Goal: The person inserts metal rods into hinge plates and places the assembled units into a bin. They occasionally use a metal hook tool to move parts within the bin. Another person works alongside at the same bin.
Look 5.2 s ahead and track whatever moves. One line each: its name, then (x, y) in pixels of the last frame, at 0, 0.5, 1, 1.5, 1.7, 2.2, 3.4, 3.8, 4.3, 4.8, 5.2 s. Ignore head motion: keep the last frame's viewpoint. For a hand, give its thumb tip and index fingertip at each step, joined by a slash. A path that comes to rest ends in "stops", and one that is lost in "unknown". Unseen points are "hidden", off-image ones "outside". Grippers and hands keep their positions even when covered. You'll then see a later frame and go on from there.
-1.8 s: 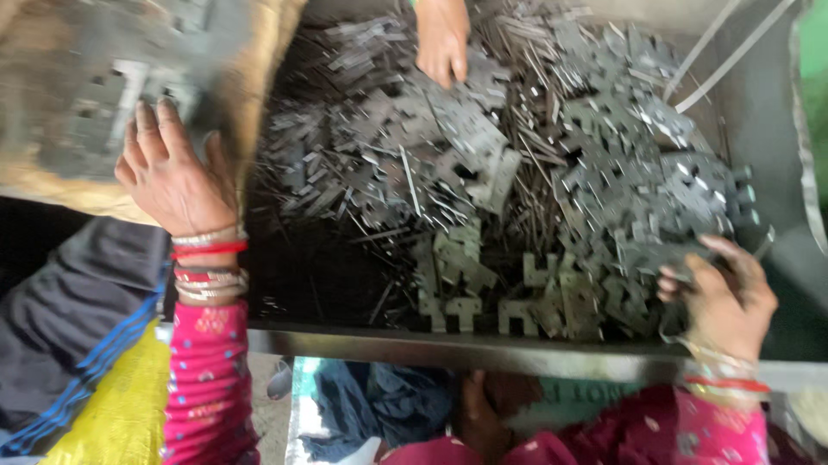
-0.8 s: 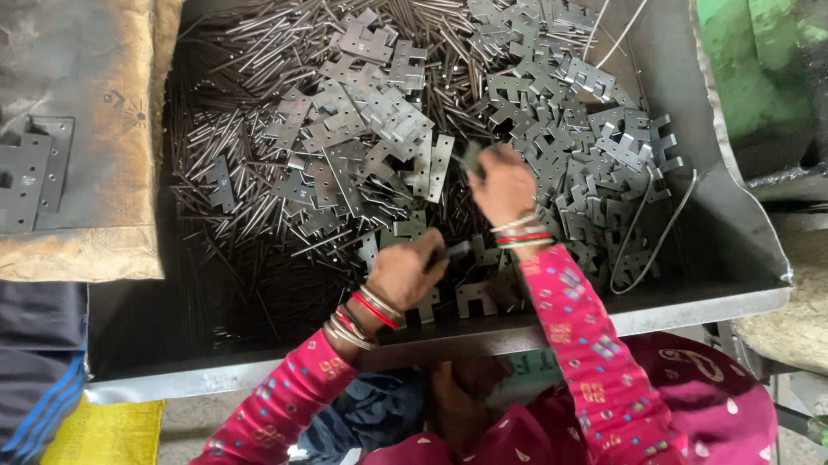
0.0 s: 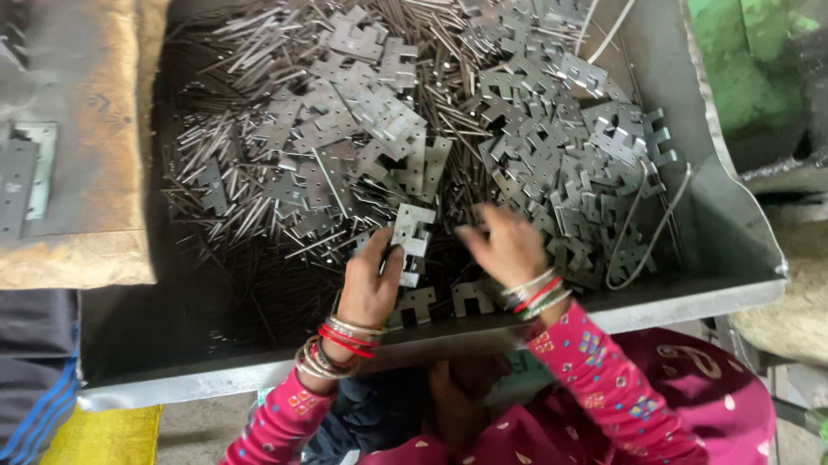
notched steel hinge plate: (414, 248) (271, 179) (11, 174) (11, 174) (11, 174) (11, 174) hidden hidden hidden hidden hidden
perforated steel hinge plate: (410, 240) (271, 179) (38, 168) (38, 168) (38, 168) (38, 168) hidden hidden hidden hidden hidden
notched steel hinge plate: hidden (530, 217) (506, 239) (521, 220) (452, 244) (517, 209) outside (4, 186) stops
perforated steel hinge plate: hidden (396, 249) (396, 249) (404, 237) (408, 232) (361, 242) outside (34, 176) stops
notched steel hinge plate: hidden hidden hidden hidden hidden hidden hidden hidden (513, 204) (452, 258) (463, 249)
perforated steel hinge plate: (362, 266) (362, 266) (362, 266) (362, 266) (362, 266) (362, 266) (362, 266) (362, 266) (361, 253) (359, 273) (383, 258)
left hand: (402, 252)/(399, 229) (249, 232)/(249, 203) (158, 193)/(126, 182) (429, 275)/(432, 260) (414, 259)/(416, 250) (338, 271)/(354, 228) outside outside (399, 284)/(367, 278) (366, 273)/(355, 274) (361, 269)/(359, 257)
right hand: (465, 234)/(477, 219) (521, 212)/(524, 209) (527, 241)/(525, 234) (495, 224)/(498, 220) (447, 260)/(461, 245) (486, 226)/(485, 223) (485, 280)/(465, 250) (484, 281)/(467, 248) (550, 207)/(549, 196) (462, 270)/(453, 261) (457, 266)/(456, 256)

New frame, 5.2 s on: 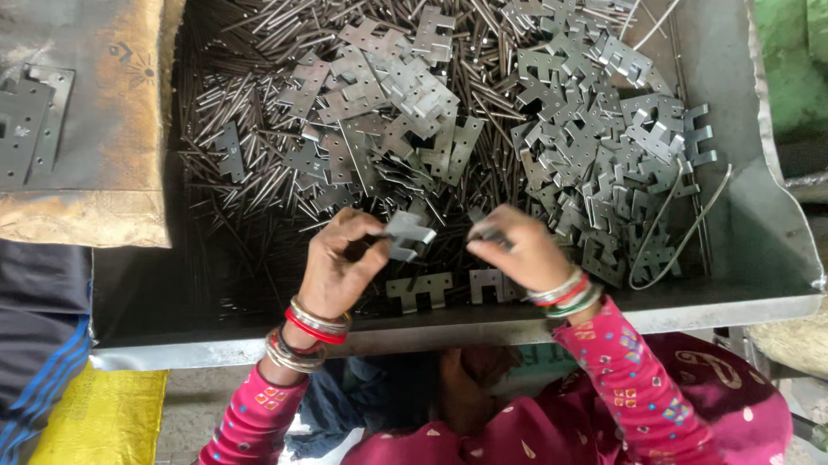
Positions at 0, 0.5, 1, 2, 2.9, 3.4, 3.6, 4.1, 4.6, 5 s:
notched steel hinge plate: (486, 232) (460, 240) (45, 114) (18, 128) (18, 128) hidden hidden hidden hidden hidden
perforated steel hinge plate: (408, 235) (457, 240) (48, 114) (42, 121) (42, 121) hidden hidden hidden hidden hidden
notched steel hinge plate: hidden (527, 263) (515, 249) (504, 213) (555, 246) (473, 250) (409, 217) (43, 112) stops
perforated steel hinge plate: (411, 233) (411, 233) (411, 233) (401, 228) (420, 234) (433, 240) (410, 217) (68, 112) stops
notched steel hinge plate: hidden hidden hidden hidden hidden hidden hidden hidden (568, 240) (534, 198)
perforated steel hinge plate: (419, 291) (419, 291) (419, 291) (419, 291) (419, 291) (419, 291) (419, 291) (419, 291) (434, 282) (432, 282)
notched steel hinge plate: (490, 285) (490, 285) (490, 285) (490, 285) (490, 285) (487, 288) (486, 289) (482, 293) (506, 248) (482, 258)
left hand: (384, 245)/(382, 232) (455, 270)/(444, 229) (41, 147)/(24, 113) (411, 243)/(401, 234) (422, 254)/(418, 229) (444, 259)/(423, 224) (387, 242)/(383, 219) (102, 147)/(41, 112) (421, 280)/(421, 267) (431, 277)/(433, 266)
right hand: (479, 250)/(478, 240) (455, 246)/(448, 232) (499, 262)/(528, 260) (514, 209)/(498, 207) (557, 223)/(542, 212) (468, 242)/(451, 229) (473, 238)/(436, 225) (485, 294)/(480, 269) (581, 224)/(578, 219) (514, 204)/(508, 199)

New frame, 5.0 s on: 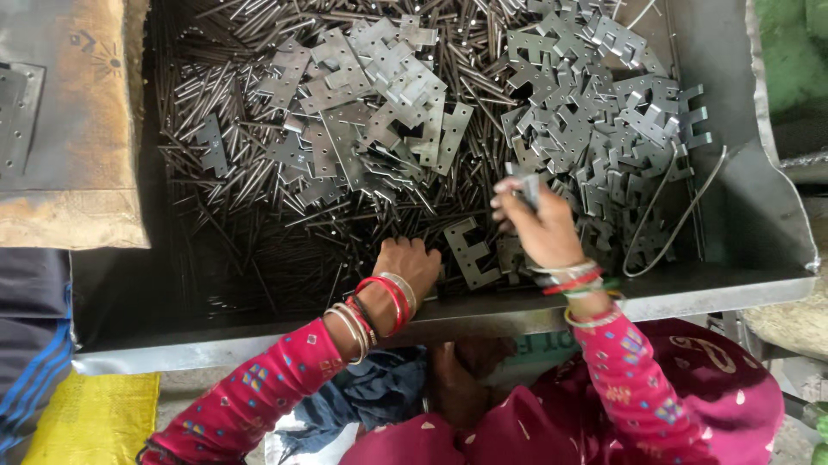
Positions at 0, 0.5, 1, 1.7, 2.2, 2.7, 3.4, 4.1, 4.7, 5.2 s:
notched steel hinge plate: (524, 190) (440, 195) (524, 218) outside outside outside hidden hidden hidden hidden
perforated steel hinge plate: (424, 278) (430, 242) (402, 213) outside outside outside hidden hidden hidden hidden
notched steel hinge plate: (471, 252) (471, 252) (471, 252) (466, 265) (470, 232) (496, 200) (508, 228) (30, 110) outside outside
perforated steel hinge plate: hidden hidden hidden hidden (303, 160) (348, 225) (360, 205) (37, 109) outside outside
notched steel hinge plate: hidden hidden hidden hidden hidden hidden hidden (529, 259) (500, 250) (464, 232)
perforated steel hinge plate: hidden hidden hidden hidden hidden hidden hidden hidden (300, 159) (325, 183)
left hand: (422, 273)/(425, 262) (421, 254)/(412, 239) (399, 218)/(392, 203) outside (339, 196)/(339, 151) (339, 206)/(335, 213) (353, 219)/(355, 198) (31, 162)/(3, 128) (326, 202)/(317, 166) (304, 189)/(306, 178)
right hand: (505, 196)/(498, 191) (443, 208)/(458, 195) (526, 179)/(511, 185) (458, 246)/(475, 227) (502, 218)/(505, 193) (476, 222)/(469, 205) (492, 217)/(472, 204) (526, 232)/(550, 230) (530, 239)/(521, 231) (442, 241)/(436, 244)

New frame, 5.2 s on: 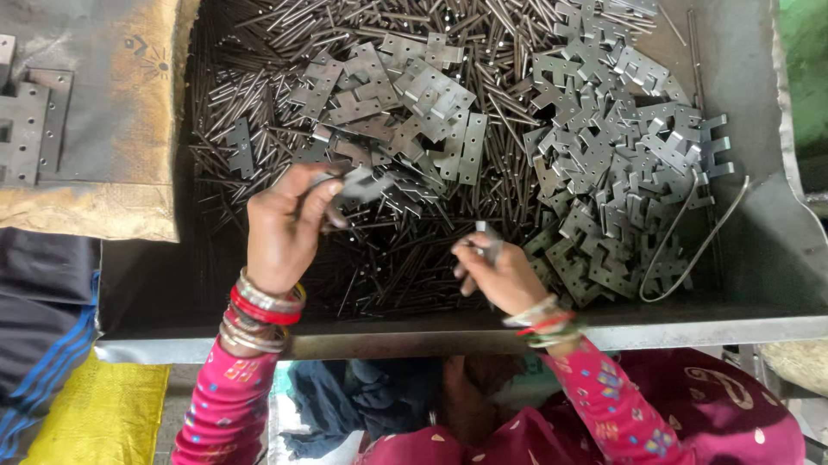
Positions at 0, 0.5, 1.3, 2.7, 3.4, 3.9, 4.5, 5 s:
notched steel hinge plate: (484, 243) (488, 229) (377, 226) hidden hidden hidden hidden hidden
perforated steel hinge plate: (356, 186) (332, 167) (372, 217) hidden hidden hidden hidden hidden
notched steel hinge plate: hidden hidden hidden (674, 220) (455, 253) (486, 249) (409, 256) (410, 243)
perforated steel hinge plate: hidden hidden hidden (336, 154) (369, 237) (453, 243) (409, 256) (410, 243)
left hand: (336, 191)/(337, 180) (307, 205)/(278, 158) (346, 240)/(364, 226) (355, 190)/(352, 172) (369, 221)/(366, 206) (451, 258)/(432, 215) (397, 283)/(395, 244) (365, 276)/(383, 241)
right hand: (462, 250)/(455, 253) (456, 245)/(457, 243) (473, 267)/(485, 242) (652, 238)/(646, 216) (463, 256)/(461, 248) (484, 238)/(473, 224) (544, 252)/(553, 223) (546, 249)/(549, 235)

